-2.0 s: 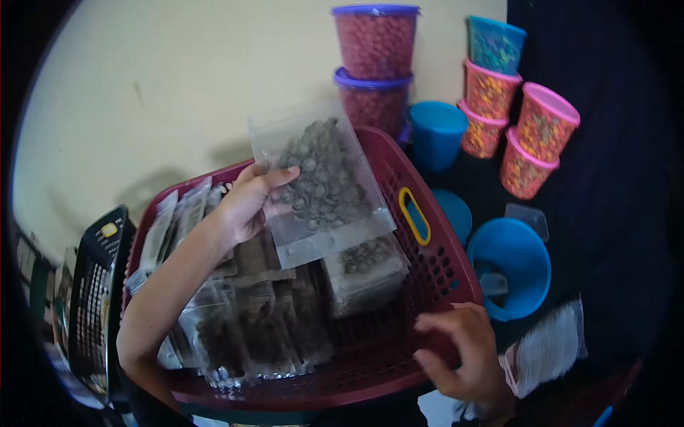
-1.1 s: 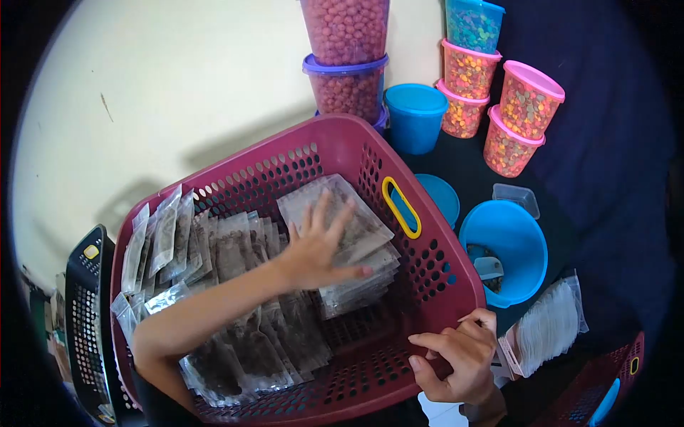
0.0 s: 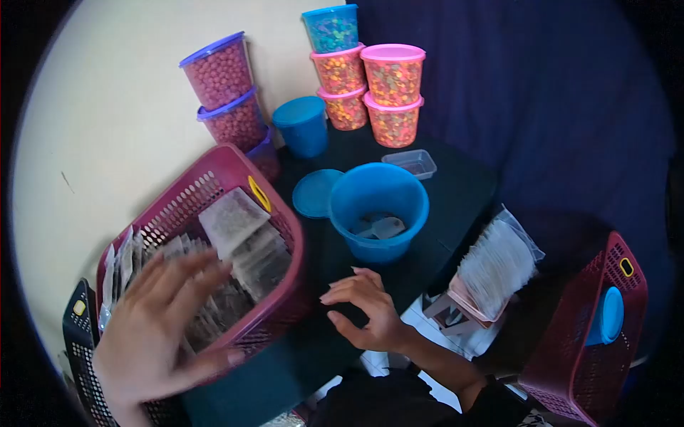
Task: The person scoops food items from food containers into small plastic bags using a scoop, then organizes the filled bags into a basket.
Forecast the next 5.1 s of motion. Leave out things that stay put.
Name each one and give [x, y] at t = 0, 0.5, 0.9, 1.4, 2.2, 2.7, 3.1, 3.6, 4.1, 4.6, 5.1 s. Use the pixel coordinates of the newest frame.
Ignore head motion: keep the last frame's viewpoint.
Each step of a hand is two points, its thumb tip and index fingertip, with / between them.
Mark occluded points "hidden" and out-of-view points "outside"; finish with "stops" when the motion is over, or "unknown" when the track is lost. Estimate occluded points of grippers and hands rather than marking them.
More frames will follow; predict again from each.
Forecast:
clear plastic zip pouch: hidden hidden hidden hidden [519, 232] [464, 283] [429, 328] [403, 345] [343, 356] [352, 334] [360, 307]
left hand: [238, 363]/[212, 269] [436, 337]/[435, 318] [460, 299]/[456, 302] [471, 281]/[470, 281] [473, 217]/[470, 216] [425, 285]/[456, 233] [384, 347]/[409, 271] unknown
right hand: [333, 313]/[330, 303] [463, 344]/[460, 341] [472, 328]/[471, 325] [487, 300]/[480, 302] [527, 238]/[522, 235] [487, 289]/[476, 289] [449, 328]/[441, 332] [420, 316]/[402, 299] [361, 343]/[345, 325] [359, 312]/[348, 304] [368, 283]/[355, 276]

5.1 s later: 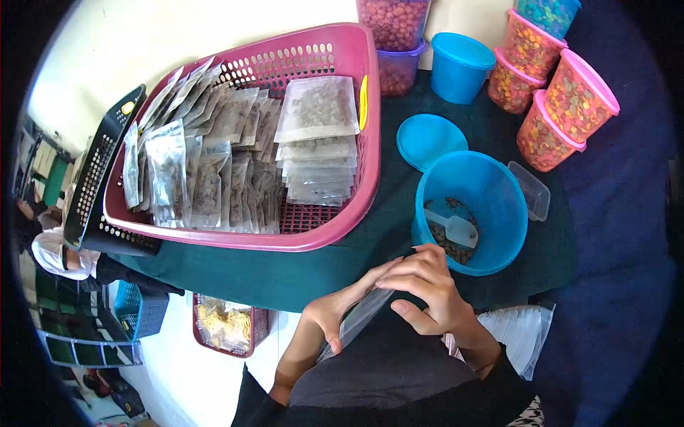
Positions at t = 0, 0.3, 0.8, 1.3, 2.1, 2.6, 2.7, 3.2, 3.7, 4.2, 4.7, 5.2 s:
clear plastic zip pouch: [361, 317] [372, 308] [367, 312] [331, 293] [312, 303] [315, 316] [314, 323] [270, 320] [292, 329] [331, 335] [249, 361] [250, 330]
translucent plastic scoop: [457, 230] [457, 230] [457, 230] [457, 230] [457, 230] [457, 230] [457, 230] [463, 229] [458, 232] [480, 209] [370, 336] [302, 340]
left hand: [328, 354]/[396, 264] [336, 341]/[396, 259] [346, 348]/[387, 260] [281, 380]/[309, 313] [350, 379]/[392, 261] [374, 292]/[385, 282] [338, 277]/[377, 278] [282, 373]/[222, 262] [273, 323]/[245, 271] [308, 350]/[262, 269] outside/[203, 302] [240, 356]/[277, 298]
right hand: [391, 305]/[387, 287] [400, 304]/[399, 290] [396, 311]/[396, 308] [386, 313]/[387, 311] [405, 347]/[405, 336] [409, 341]/[394, 331] [432, 328]/[412, 315] [441, 214]/[431, 209] [435, 227]/[430, 223] [493, 218]/[498, 208] [430, 307]/[416, 310] [353, 382]/[340, 357]

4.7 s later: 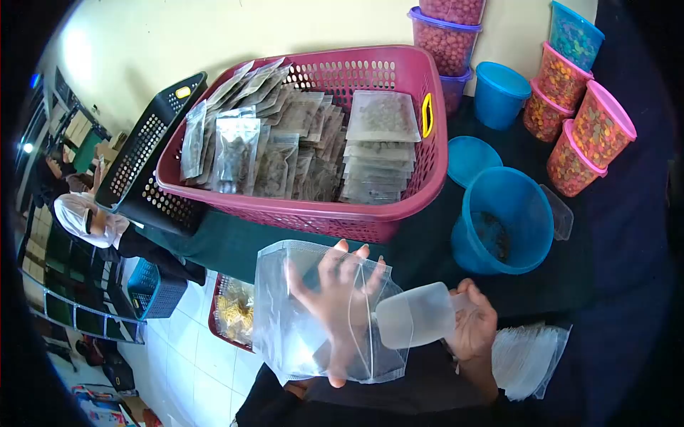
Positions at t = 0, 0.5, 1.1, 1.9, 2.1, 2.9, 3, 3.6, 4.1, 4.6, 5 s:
clear plastic zip pouch: [324, 313] [314, 295] [350, 299] [398, 302] [398, 296] [394, 293] [395, 294] [379, 293] [379, 286] [401, 296] [391, 303]
translucent plastic scoop: [420, 314] [360, 312] [356, 300] [407, 306] [402, 314] [389, 308] [388, 306] [382, 313] [396, 306] [409, 301] [412, 307]
left hand: [339, 392]/[281, 257] [301, 318]/[344, 269] [358, 331]/[363, 307] [429, 353]/[427, 314] [380, 337]/[375, 299] [381, 313]/[370, 286] [392, 320]/[383, 290] [370, 312]/[363, 286] [366, 310]/[361, 287] [331, 413]/[357, 356] [407, 355]/[443, 291]
right hand: [476, 286]/[466, 286] [407, 351]/[396, 327] [394, 350]/[378, 343] [448, 341]/[424, 338] [441, 343]/[424, 335] [434, 332]/[437, 326] [431, 333]/[434, 328] [432, 332]/[435, 330] [443, 327]/[444, 330] [467, 303]/[477, 307] [443, 314]/[456, 317]

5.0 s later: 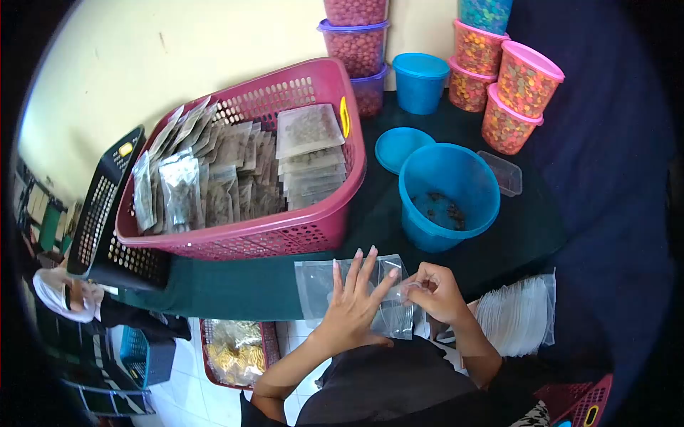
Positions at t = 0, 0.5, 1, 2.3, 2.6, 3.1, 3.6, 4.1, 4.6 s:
clear plastic zip pouch: [353, 295] [390, 276] [379, 263] [386, 271] [398, 268] [401, 265] [394, 265] [394, 265] [400, 263]
translucent plastic scoop: [376, 295] [417, 280] [431, 265] [401, 264] [458, 269] [447, 176] [454, 181] [426, 223] [433, 223]
left hand: [388, 341]/[397, 270] [412, 315]/[374, 260] [393, 305]/[353, 237] [398, 312]/[367, 244] [406, 303]/[381, 240] [412, 296]/[390, 241] [416, 299]/[370, 244] [420, 293]/[372, 246] [418, 291]/[383, 241]
right hand: [407, 292]/[420, 291] [476, 296]/[487, 296] [459, 273]/[461, 275] [422, 259]/[427, 260] [492, 293]/[509, 280] [456, 179]/[450, 173] [454, 198]/[452, 194] [438, 215]/[436, 217] [444, 210]/[442, 213]

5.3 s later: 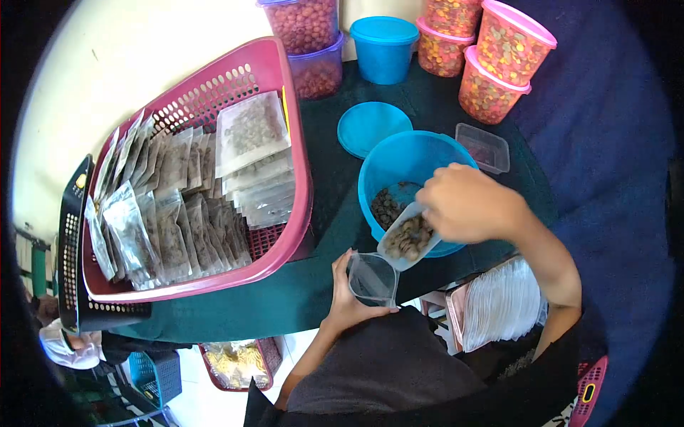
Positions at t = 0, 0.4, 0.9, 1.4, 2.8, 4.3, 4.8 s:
clear plastic zip pouch: [372, 279] [353, 276] [364, 284] stops
translucent plastic scoop: [409, 236] [418, 237] [406, 187] [397, 215] [402, 248] hidden [379, 205]
left hand: [392, 309]/[350, 252] [386, 301]/[350, 251] [388, 321]/[340, 260] [388, 320]/[339, 263] [383, 314]/[350, 250] [372, 313]/[341, 274] [380, 313]/[351, 275]
right hand: [437, 219]/[436, 212] [391, 271]/[397, 259] [414, 185]/[413, 182] [402, 213]/[405, 211] [425, 235]/[418, 229] [394, 248]/[393, 247] [394, 209]/[391, 206]

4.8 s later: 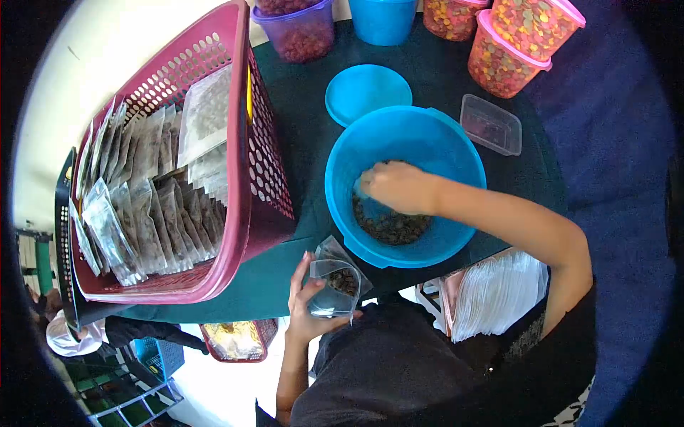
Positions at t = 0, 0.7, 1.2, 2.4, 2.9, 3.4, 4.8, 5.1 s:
translucent plastic scoop: [363, 190] [382, 212] hidden [380, 218] [384, 221] [331, 261] [371, 226] [374, 220]
left hand: [358, 315]/[322, 278] [357, 317]/[314, 283] [355, 318]/[316, 283] [353, 317]/[297, 260] [354, 321]/[291, 263] [353, 314]/[304, 255] [354, 315]/[289, 259] [356, 317]/[296, 258]
right hand: [381, 195]/[378, 192] [397, 222]/[392, 219] [425, 197]/[422, 194] [394, 211]/[394, 213] [401, 209]/[401, 212] [317, 280]/[327, 269] [382, 205]/[383, 203] [389, 205]/[387, 204]

